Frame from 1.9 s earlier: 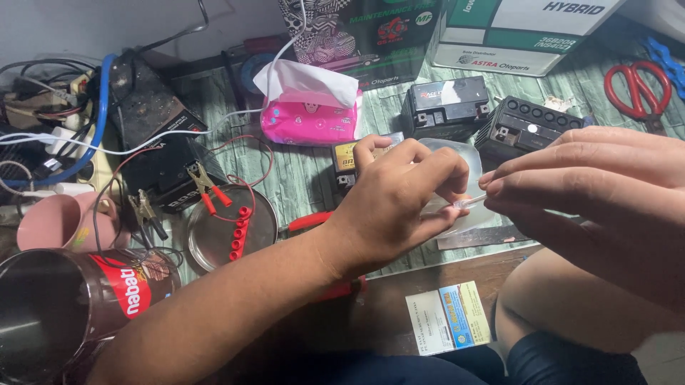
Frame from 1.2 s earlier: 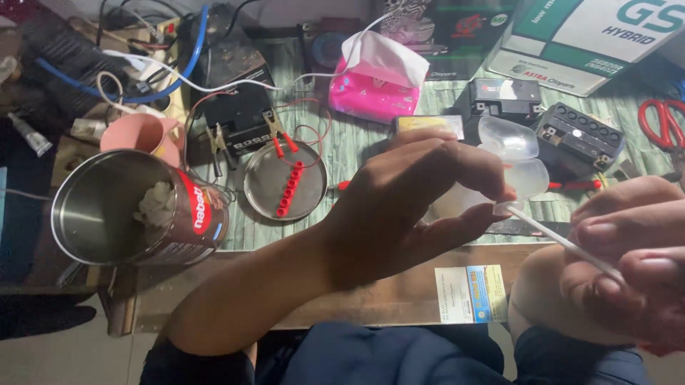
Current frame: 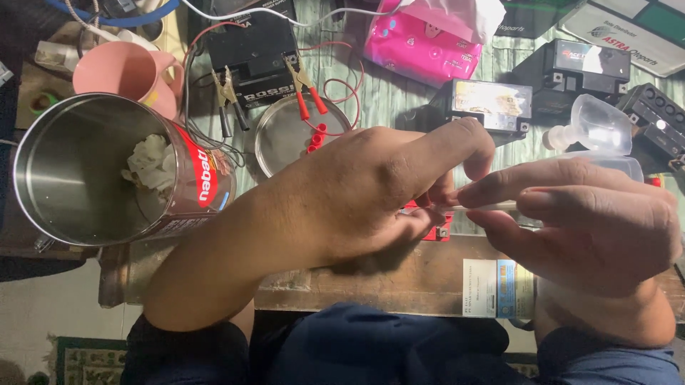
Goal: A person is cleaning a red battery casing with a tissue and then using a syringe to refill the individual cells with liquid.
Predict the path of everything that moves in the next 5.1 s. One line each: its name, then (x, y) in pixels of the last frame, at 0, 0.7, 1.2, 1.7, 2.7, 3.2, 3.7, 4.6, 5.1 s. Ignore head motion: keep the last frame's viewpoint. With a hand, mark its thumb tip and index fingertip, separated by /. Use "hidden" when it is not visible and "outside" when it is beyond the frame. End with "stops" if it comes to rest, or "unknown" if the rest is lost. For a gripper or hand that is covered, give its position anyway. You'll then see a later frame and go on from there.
thin clear syringe with white plunger: (471, 207) (460, 207) (445, 214) (419, 208) (432, 195) (438, 201) (428, 202) (404, 208) (407, 207)
left hand: (421, 210)/(464, 179) (412, 208)/(458, 180) (423, 229)/(444, 181) (387, 225)/(400, 169) (358, 176)/(377, 172) (361, 188)/(383, 183) (368, 195)/(393, 193) (401, 218)/(404, 204) (399, 217)/(403, 201)
right hand: (479, 224)/(527, 188) (457, 219)/(522, 196) (445, 225)/(493, 199) (415, 222)/(456, 184) (441, 205)/(483, 158) (447, 219)/(499, 165) (425, 218)/(449, 198) (412, 222)/(433, 192) (416, 219)/(432, 187)

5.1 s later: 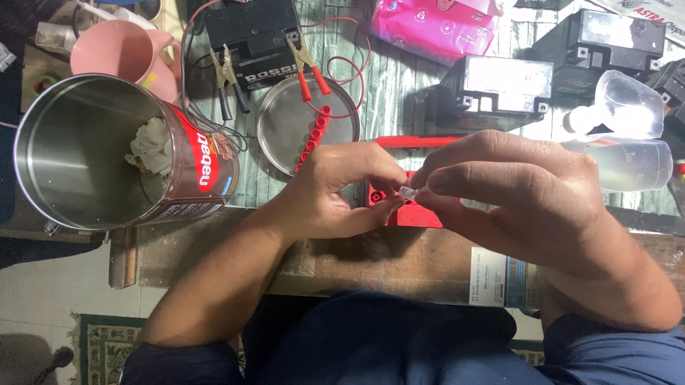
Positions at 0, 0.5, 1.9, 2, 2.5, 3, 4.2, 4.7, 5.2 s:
right hand: (419, 206)/(436, 172) (440, 203)/(442, 175) (431, 208)/(433, 188) (436, 201)/(429, 186) (423, 205)/(418, 190) (428, 198)/(417, 195) (422, 198)/(414, 197) (417, 196)/(412, 197) (402, 214)/(413, 204)

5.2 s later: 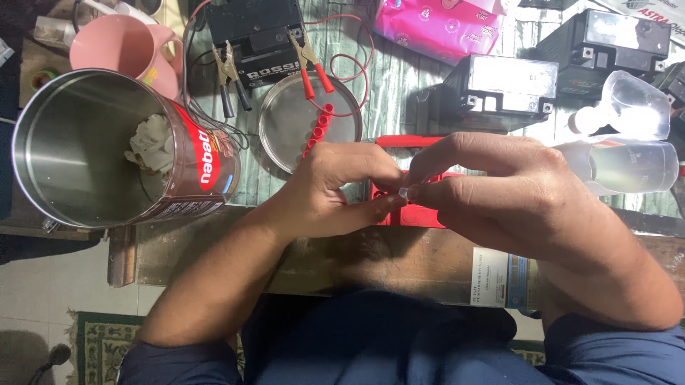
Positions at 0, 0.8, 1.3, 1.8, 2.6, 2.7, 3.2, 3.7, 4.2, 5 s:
thin clear syringe with white plunger: (404, 194) (405, 195) (567, 153) outside (669, 140) (675, 140) (657, 142) (652, 146) (650, 146) (656, 148)
left hand: (400, 200)/(405, 188) (403, 202)/(406, 187) (387, 170)/(375, 125) (639, 206)/(650, 206) (662, 159)/outside (684, 155)/outside (667, 156)/(677, 148) (665, 156)/(666, 150) (664, 154)/(665, 152) (662, 163)/(661, 151)
right hand: (407, 214)/(419, 204) (418, 204)/(415, 194) (663, 113)/(636, 118) outside outside outside outside/(676, 152) outside/(666, 162) (682, 154)/(668, 160) outside/(681, 155)

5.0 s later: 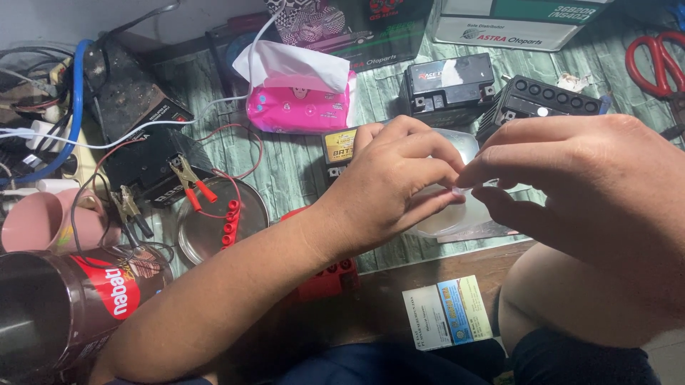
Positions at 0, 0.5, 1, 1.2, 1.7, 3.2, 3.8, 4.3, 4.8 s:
right hand: (486, 193)/(476, 189) (490, 192)/(475, 184) (483, 191)/(492, 191) (484, 193)/(493, 193) (499, 200)/(482, 182) (499, 189)/(482, 173) (504, 190)/(480, 173) (498, 185)/(485, 178) (492, 187)/(487, 180)

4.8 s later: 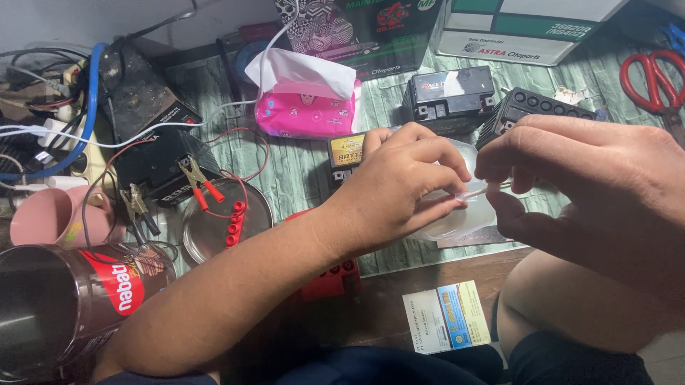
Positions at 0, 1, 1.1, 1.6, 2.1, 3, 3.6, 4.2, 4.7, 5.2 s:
thin clear syringe with white plunger: (467, 196) (468, 196) (468, 196) (468, 196) (469, 196) (469, 197) (471, 199) (470, 201) (510, 257) (353, 306)
left hand: (464, 205)/(457, 200) (463, 204)/(457, 199) (464, 206)/(455, 202) (463, 206)/(457, 201) (463, 206)/(457, 201) (462, 205)/(456, 205) (465, 208)/(456, 204) (469, 208)/(456, 206) (466, 275)/(463, 280) (291, 341)/(287, 335)
right hand: (492, 190)/(488, 183) (494, 185)/(491, 177) (496, 185)/(492, 177) (497, 181)/(493, 179) (497, 184)/(496, 178) (496, 187)/(502, 177) (496, 187)/(507, 181) (505, 200)/(513, 184) (585, 305)/(596, 312) (470, 330)/(443, 295)

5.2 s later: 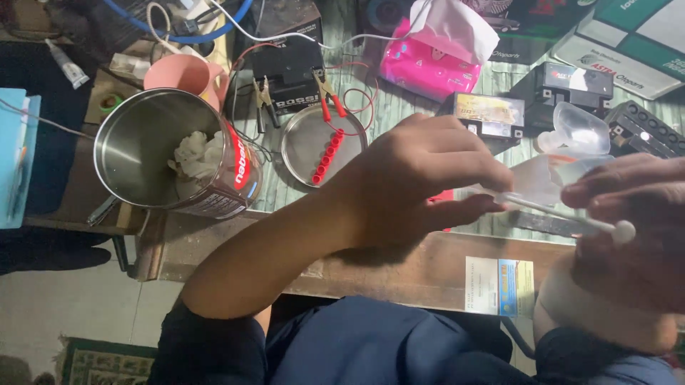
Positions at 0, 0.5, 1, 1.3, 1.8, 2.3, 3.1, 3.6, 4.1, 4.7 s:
thin clear syringe with white plunger: (527, 204) (485, 179) (468, 176) (465, 178) (457, 177) (428, 181) (422, 177) (421, 175) (423, 178) (417, 180)
left hand: (502, 202)/(503, 194) (462, 192)/(453, 182) (431, 202)/(433, 187) (427, 197)/(431, 187) (422, 196)/(426, 183) (415, 191)/(402, 185) (408, 192)/(400, 184) (412, 188)/(398, 180) (421, 189)/(400, 181) (359, 179)/(356, 172)
right hand: (615, 255)/(592, 224) (513, 197)/(556, 162) (467, 198)/(506, 144) (468, 197)/(507, 147) (458, 195)/(495, 151) (425, 192)/(457, 160) (433, 191)/(445, 159) (431, 198)/(444, 153) (424, 186)/(439, 157) (421, 183)/(441, 159)

